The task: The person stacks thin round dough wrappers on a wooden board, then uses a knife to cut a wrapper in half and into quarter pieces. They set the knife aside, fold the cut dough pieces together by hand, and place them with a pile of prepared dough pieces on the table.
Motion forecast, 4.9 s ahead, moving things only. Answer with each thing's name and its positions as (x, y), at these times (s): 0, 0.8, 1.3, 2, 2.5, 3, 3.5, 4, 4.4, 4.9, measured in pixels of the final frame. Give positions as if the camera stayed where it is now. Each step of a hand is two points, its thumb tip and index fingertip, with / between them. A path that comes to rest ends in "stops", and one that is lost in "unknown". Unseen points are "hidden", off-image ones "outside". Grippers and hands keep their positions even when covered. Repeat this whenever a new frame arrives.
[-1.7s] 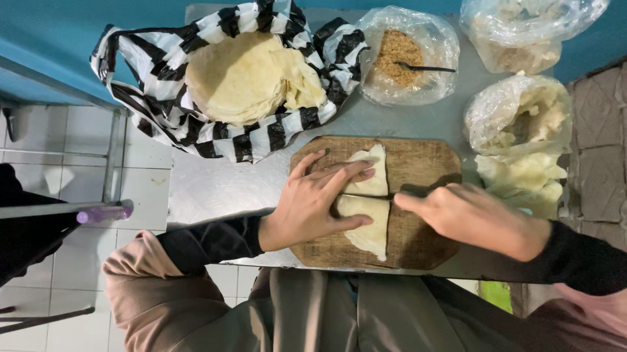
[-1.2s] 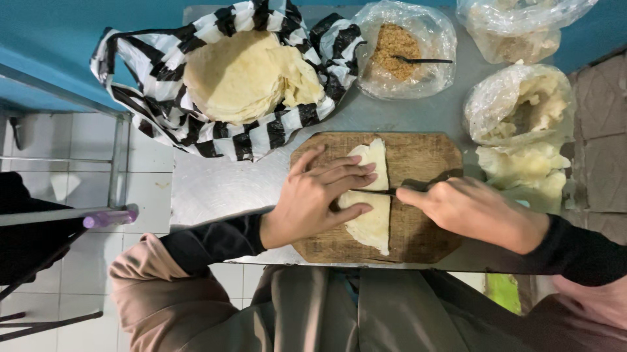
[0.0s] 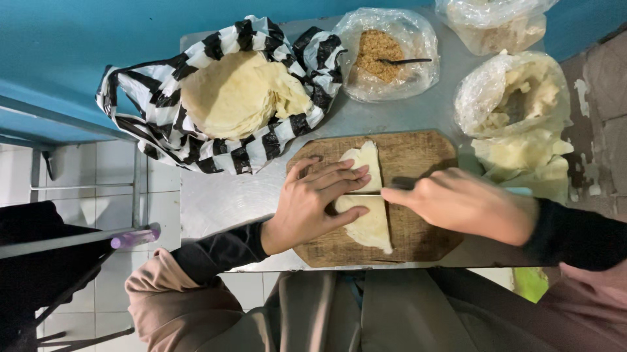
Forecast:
white-handled kitchen knife: (390, 193) (380, 192) (387, 188) (377, 186) (389, 183) (399, 186) (395, 185) (388, 186) (375, 186) (391, 187)
right hand: (424, 196)/(385, 182) (411, 194)/(369, 181) (422, 197)/(385, 183) (413, 189)/(372, 176) (419, 192)/(386, 179) (430, 196)/(399, 177) (421, 191)/(383, 176) (424, 193)/(396, 181) (415, 195)/(383, 182) (425, 197)/(391, 185)

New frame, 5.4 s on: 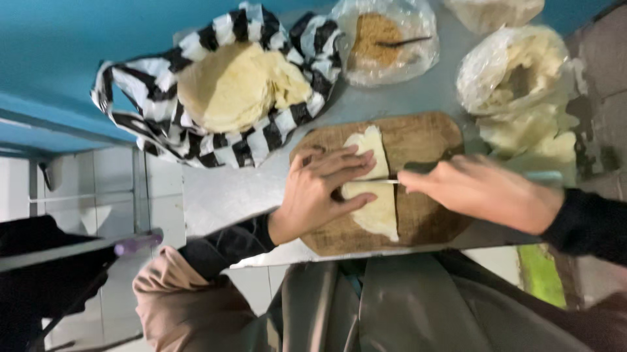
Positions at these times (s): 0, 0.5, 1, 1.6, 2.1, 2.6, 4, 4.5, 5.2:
white-handled kitchen knife: (408, 181) (421, 177) (419, 175) (541, 206) (510, 180) (436, 171) (459, 183) (416, 131) outside
wooden cutting board: (380, 184) (380, 184) (380, 184) (380, 184) (380, 184) (380, 184) (366, 184) (360, 202) (360, 202)
black-and-white striped plastic bag of wrappers: (223, 87) (223, 87) (223, 87) (223, 87) (223, 87) (223, 87) (223, 87) (221, 72) (138, 89)
smaller quarter stack of dough wrappers: (369, 154) (369, 152) (365, 152) (374, 150) (361, 143) (351, 137) (328, 153) (322, 173) (322, 173)
left hand: (371, 197)/(370, 165) (374, 197)/(373, 165) (369, 197)/(368, 164) (363, 185)/(363, 147) (350, 140)/(337, 109) (343, 135)/(331, 109) (330, 141)/(310, 111) (178, 64)/(69, 30) outside/(22, 48)
right hand: (430, 188)/(392, 169) (453, 185)/(416, 167) (449, 180)/(417, 165) (526, 224)/(508, 188) (490, 186)/(518, 170) (428, 178)/(427, 159) (440, 195)/(465, 152) (370, 77)/(376, 40) (269, 23)/(279, 6)

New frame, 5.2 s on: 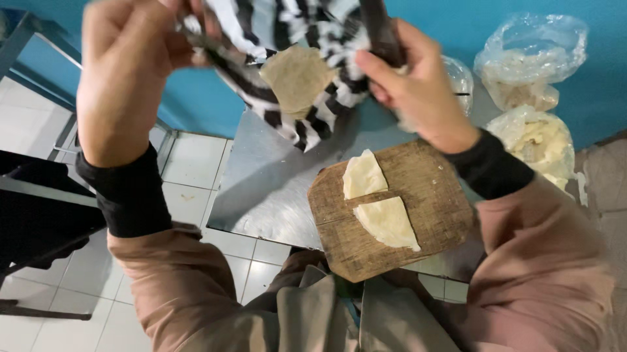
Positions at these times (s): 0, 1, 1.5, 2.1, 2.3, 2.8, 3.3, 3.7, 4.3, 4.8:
white-handled kitchen knife: (390, 54) (306, 62) (351, 74) (343, 73) (354, 73) (352, 89) (472, 184) (476, 255) (470, 217) (419, 48)
wooden cutting board: (392, 208) (392, 208) (392, 208) (392, 208) (392, 208) (392, 208) (392, 208) (393, 225) (370, 212) (320, 94)
black-and-white striped plastic bag of wrappers: (294, 66) (299, 73) (318, 92) stops
left hand: (176, 10)/(205, 25) (314, 52)/(318, 41) (333, 76)/(345, 63) (320, 124)/(323, 101) (318, 110)/(318, 103) (323, 100)/(322, 95) (324, 148)/(307, 105) (307, 273)/(324, 174) (294, 274)/(281, 162) (296, 183)/(225, 91)
right hand: (361, 64)/(367, 57) (285, 86)/(294, 75) (334, 84)/(326, 49) (324, 83)/(341, 90) (323, 91)/(335, 65) (334, 97)/(347, 97) (445, 195)/(452, 177) (447, 277)/(465, 222) (444, 248)/(452, 184) (410, 89)/(378, 43)

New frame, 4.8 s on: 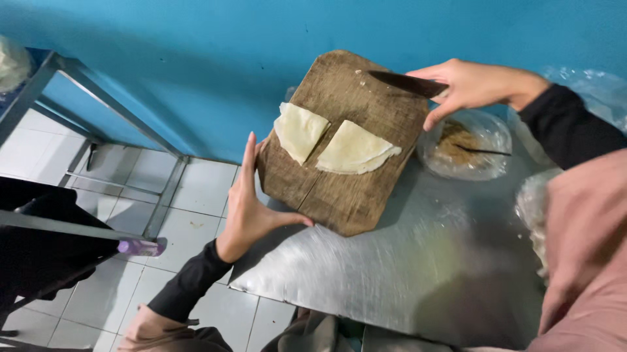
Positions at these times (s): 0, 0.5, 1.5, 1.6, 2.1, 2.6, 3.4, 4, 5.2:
white-handled kitchen knife: (439, 91) (408, 92) (347, 104) stops
wooden cutting board: (343, 143) (333, 145) (331, 141) (330, 142) (334, 140) (330, 139) (343, 135) stops
larger quarter stack of dough wrappers: (355, 150) (355, 150) (338, 141) (338, 143) (340, 141) (343, 140) (469, 286) (435, 263) (438, 282)
left hand: (313, 223)/(246, 133) (316, 219)/(251, 148) (321, 213)/(254, 148) (321, 215)/(255, 148) (324, 210)/(265, 146) (305, 198)/(260, 145) (421, 239)/(463, 259) (423, 271)/(435, 254) (425, 286)/(438, 267)
right hand: (428, 128)/(395, 81) (402, 124)/(376, 83) (342, 139)/(340, 118) (339, 142)/(342, 117) (344, 145)/(351, 116) (345, 146)/(345, 126) (467, 283)/(473, 245) (445, 283)/(447, 273) (440, 254)/(436, 248)

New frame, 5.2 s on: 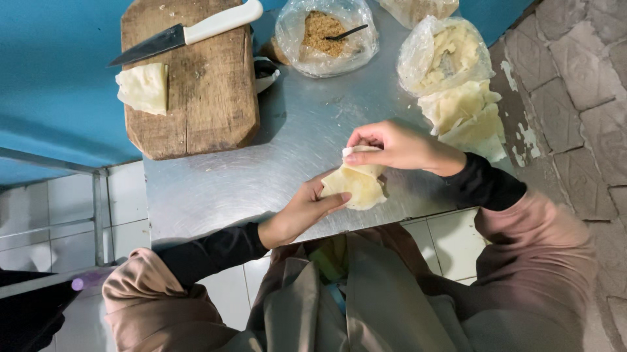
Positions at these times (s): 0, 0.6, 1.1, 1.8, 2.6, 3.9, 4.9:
larger quarter stack of dough wrappers: (354, 187) (361, 206) (361, 202) (344, 169) (336, 172) (332, 164) (312, 148)
single thin quarter dough wrapper: (362, 156) (338, 138) (339, 133) stops
left hand: (347, 195)/(357, 173) (352, 216)/(366, 192) (351, 212)/(365, 191) (312, 161)/(345, 156) (315, 167)/(343, 163) (325, 172)/(335, 152) (294, 151)/(306, 136)
right hand: (351, 161)/(349, 157) (341, 120)/(347, 116) (359, 124)/(363, 118) (359, 119)/(360, 111) (331, 177)/(325, 157) (348, 164)/(328, 157) (365, 139)/(363, 131)

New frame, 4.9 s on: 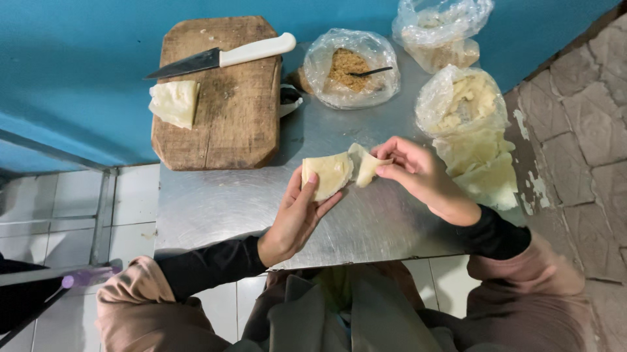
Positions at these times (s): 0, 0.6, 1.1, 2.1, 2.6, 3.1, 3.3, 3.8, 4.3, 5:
larger quarter stack of dough wrappers: (327, 174) (332, 177) (336, 181) (340, 185) (342, 200) (345, 194) (311, 155) stops
single thin quarter dough wrapper: (369, 167) (497, 141) (500, 166) (477, 158) stops
single thin quarter dough wrapper: hidden hidden hidden hidden (331, 182) (364, 146) (365, 156) (360, 178) (360, 176) (359, 170)
left hand: (309, 175)/(323, 161) (316, 177)/(331, 163) (320, 178)/(334, 164) (337, 197)/(340, 164) (350, 216)/(345, 171) (345, 212)/(337, 159) (316, 172)/(324, 152) (312, 165)/(324, 145) (313, 166)/(326, 149) (314, 167)/(325, 151)
right hand: (380, 171)/(379, 163) (509, 145)/(514, 134) (488, 166)/(490, 159) (364, 192)/(353, 188) (343, 171)/(341, 162) (366, 120)/(356, 121) (367, 164)/(352, 140) (359, 179)/(343, 153) (361, 168)/(345, 141) (380, 159)/(374, 145)

